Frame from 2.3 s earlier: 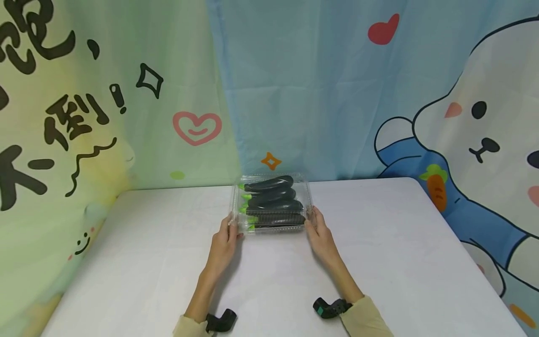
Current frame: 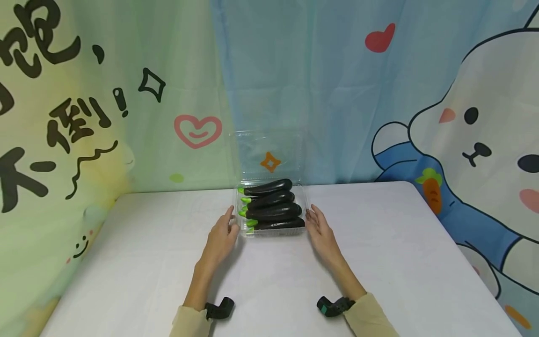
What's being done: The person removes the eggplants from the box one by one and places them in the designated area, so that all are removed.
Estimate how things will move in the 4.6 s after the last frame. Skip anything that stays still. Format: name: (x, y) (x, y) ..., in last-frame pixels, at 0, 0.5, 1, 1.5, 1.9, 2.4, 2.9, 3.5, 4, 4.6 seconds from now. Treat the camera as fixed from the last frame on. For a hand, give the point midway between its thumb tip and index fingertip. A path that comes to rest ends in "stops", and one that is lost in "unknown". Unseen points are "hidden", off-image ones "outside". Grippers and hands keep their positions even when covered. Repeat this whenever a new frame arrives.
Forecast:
right hand: (314, 210) (313, 210) (316, 204) (290, 206) (275, 206) (266, 207) (267, 210) (267, 216) (267, 215) (272, 204)

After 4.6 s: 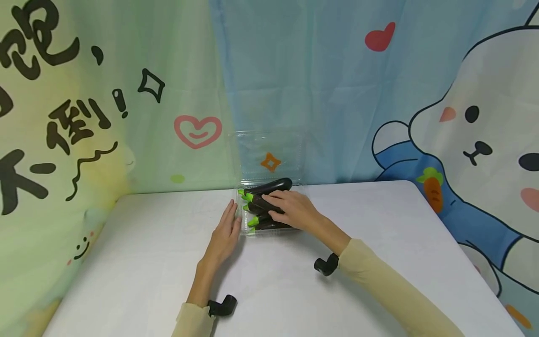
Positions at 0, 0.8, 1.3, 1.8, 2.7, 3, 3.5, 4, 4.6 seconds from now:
dark eggplant with green stem: (271, 206) (287, 198) (302, 195) (313, 192) (324, 196) stops
right hand: (273, 204) (291, 196) (307, 192) (319, 189) (328, 194) (325, 196) (327, 197) stops

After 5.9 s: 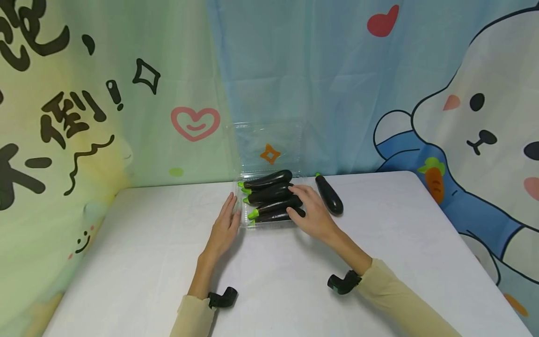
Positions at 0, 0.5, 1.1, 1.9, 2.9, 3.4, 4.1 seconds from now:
right hand: (294, 197) (291, 199) (292, 199) (280, 193) (269, 194) stops

